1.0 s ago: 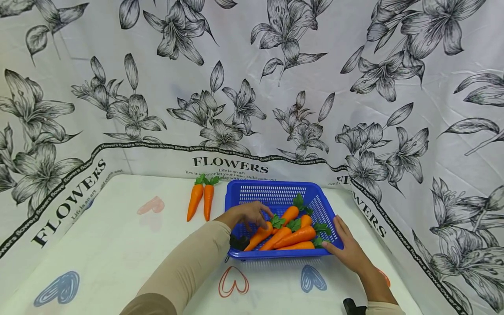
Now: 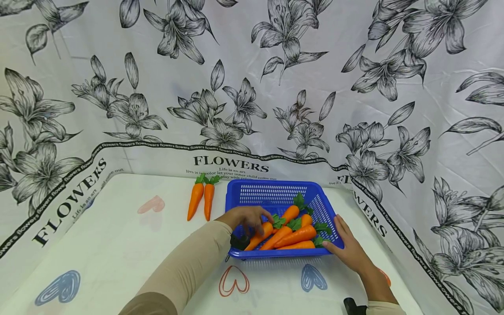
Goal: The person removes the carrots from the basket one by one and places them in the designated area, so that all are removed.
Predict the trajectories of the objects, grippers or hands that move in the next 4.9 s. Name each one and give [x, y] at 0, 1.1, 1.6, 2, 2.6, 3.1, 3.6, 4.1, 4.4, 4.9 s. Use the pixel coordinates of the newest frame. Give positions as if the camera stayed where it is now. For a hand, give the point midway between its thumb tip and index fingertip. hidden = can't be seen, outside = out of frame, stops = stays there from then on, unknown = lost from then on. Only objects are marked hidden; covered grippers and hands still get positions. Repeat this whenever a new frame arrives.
orange toy carrot with green leaves: [261, 235] [269, 218] [273, 211] [273, 202] [274, 197] [268, 196] [258, 198] [251, 199] [246, 195] [238, 185]
left hand: [263, 231] [270, 205] [271, 197] [271, 185] [270, 177] [262, 172] [251, 172] [244, 173] [238, 168] [229, 161]

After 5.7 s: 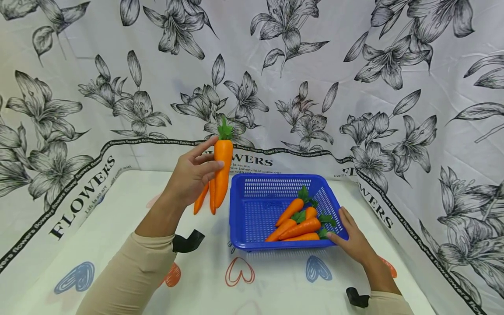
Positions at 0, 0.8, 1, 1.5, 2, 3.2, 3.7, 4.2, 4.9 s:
orange toy carrot with green leaves: [222, 171] [208, 168] [206, 167] [200, 164] [194, 163] [186, 168] [181, 175] [183, 182] [183, 190]
left hand: [212, 149] [199, 146] [197, 145] [191, 143] [187, 143] [177, 153] [172, 161] [174, 170] [175, 179]

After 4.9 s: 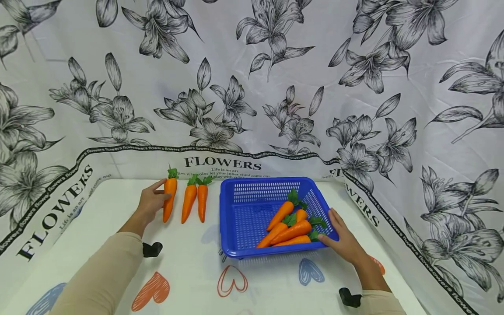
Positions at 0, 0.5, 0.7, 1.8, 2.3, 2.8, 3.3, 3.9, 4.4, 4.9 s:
left hand: [160, 187] [163, 193] [163, 194] [163, 193] [162, 193] [160, 198] [155, 196] [155, 169] [172, 158] [203, 152]

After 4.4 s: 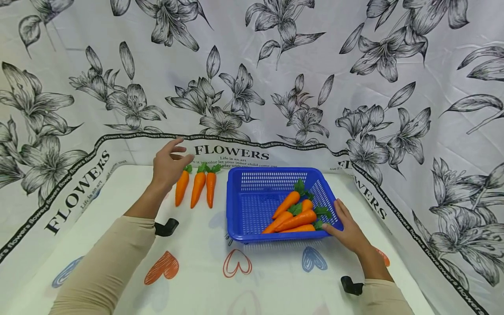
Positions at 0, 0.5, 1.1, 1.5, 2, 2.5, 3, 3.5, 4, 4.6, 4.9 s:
left hand: [181, 145] [210, 140] [250, 152] [273, 161] [288, 169] [294, 174] [296, 178] [303, 193] [305, 209] [303, 219] [303, 221]

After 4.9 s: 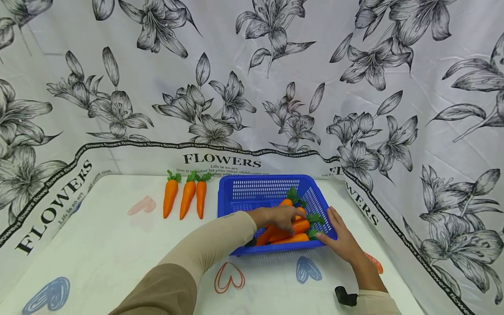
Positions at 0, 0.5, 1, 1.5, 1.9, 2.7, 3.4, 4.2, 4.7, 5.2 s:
large ridged orange toy carrot: [292, 229] [292, 225] [292, 219] [295, 208] [301, 198] [301, 190] [284, 183] [252, 178] [228, 178] [210, 181]
left hand: [296, 229] [296, 221] [296, 212] [299, 199] [302, 188] [300, 176] [280, 168] [243, 162] [217, 162] [199, 163]

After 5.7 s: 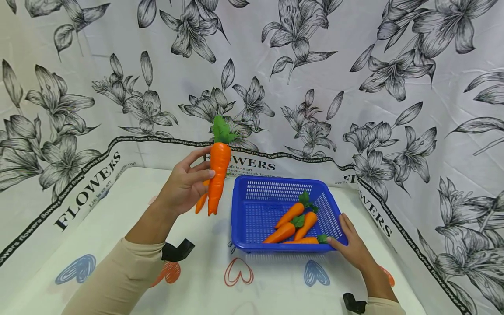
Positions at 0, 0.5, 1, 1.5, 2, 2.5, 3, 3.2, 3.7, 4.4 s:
large ridged orange toy carrot: [217, 175] [206, 173] [191, 170] [179, 162] [173, 161] [171, 167] [168, 177] [168, 180] [168, 185] [168, 192]
left hand: [208, 158] [196, 156] [180, 151] [169, 146] [163, 147] [161, 155] [159, 165] [159, 169] [160, 177] [160, 187]

